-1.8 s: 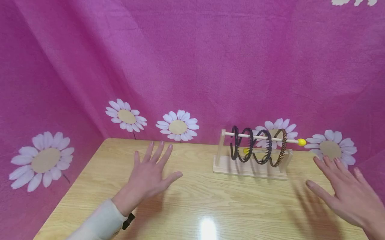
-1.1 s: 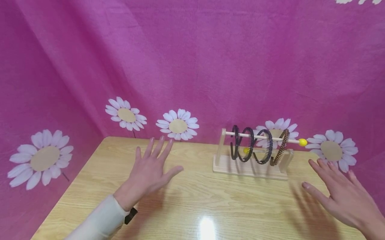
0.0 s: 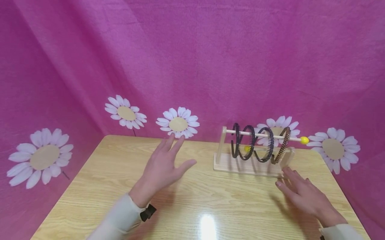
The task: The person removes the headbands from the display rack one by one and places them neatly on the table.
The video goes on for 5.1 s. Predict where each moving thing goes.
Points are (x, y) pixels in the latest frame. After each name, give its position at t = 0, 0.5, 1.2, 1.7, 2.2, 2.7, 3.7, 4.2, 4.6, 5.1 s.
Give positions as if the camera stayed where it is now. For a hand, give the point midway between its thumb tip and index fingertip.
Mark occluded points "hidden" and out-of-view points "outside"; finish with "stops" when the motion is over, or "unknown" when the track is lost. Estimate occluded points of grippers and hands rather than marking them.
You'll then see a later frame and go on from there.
black toothed headband: (236, 140) (236, 140) (236, 140) (236, 140) (236, 138) (237, 136) (238, 129) (238, 125) (237, 125) (234, 133)
left hand: (192, 147) (206, 145) (229, 146) (237, 146) (241, 146) (241, 145) (241, 138) (241, 136) (240, 137) (235, 143)
right hand: (279, 171) (272, 176) stops

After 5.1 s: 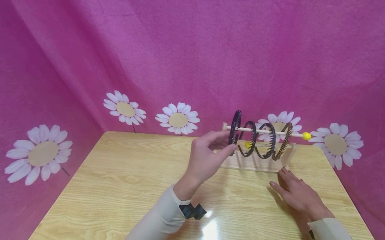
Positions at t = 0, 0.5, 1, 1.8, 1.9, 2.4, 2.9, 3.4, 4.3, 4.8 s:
black toothed headband: (235, 129) (237, 145) (242, 169) (244, 187) (244, 187) (247, 192) (246, 192) (247, 193) stops
left hand: (236, 140) (227, 148) (230, 159) (233, 167) (234, 167) (239, 168) stops

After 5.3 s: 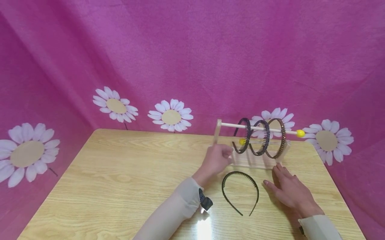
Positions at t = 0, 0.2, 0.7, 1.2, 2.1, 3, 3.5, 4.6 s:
black wavy toothed headband: (242, 136) (242, 136) (242, 136) (242, 135) (246, 130) (248, 126) (244, 126) (218, 148)
left hand: (234, 154) (241, 152) (248, 144) (247, 144) (249, 141) (249, 140) (245, 142) (207, 148)

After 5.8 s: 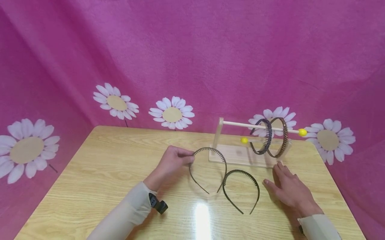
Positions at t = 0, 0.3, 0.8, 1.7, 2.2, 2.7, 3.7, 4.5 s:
black wavy toothed headband: (208, 169) (205, 172) (204, 178) (203, 180) stops
left hand: (197, 155) (196, 158) (196, 162) (196, 165) (195, 165) (194, 165) (237, 148) (265, 145)

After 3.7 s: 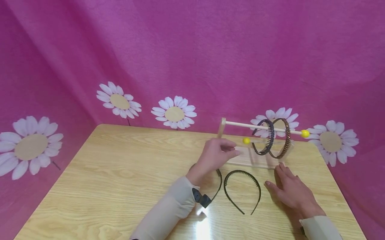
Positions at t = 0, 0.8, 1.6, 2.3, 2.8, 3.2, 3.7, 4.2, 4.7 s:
black rhinestone toothed headband: (263, 137) (263, 137) (263, 137) (268, 133) (271, 131) (270, 126) (270, 122) (261, 117) (259, 121)
left hand: (239, 148) (267, 145) (269, 147) (274, 145) (276, 141) (273, 138) (270, 134) (262, 130) (256, 132)

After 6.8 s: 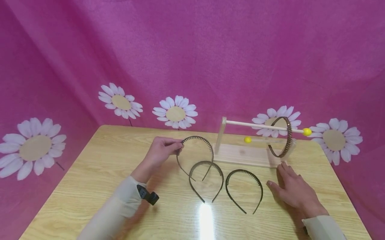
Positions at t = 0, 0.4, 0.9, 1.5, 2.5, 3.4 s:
black rhinestone toothed headband: (195, 157) (186, 160) (177, 164) (173, 169) (173, 173) (173, 174)
left hand: (185, 142) (178, 145) (170, 149) (167, 154) stops

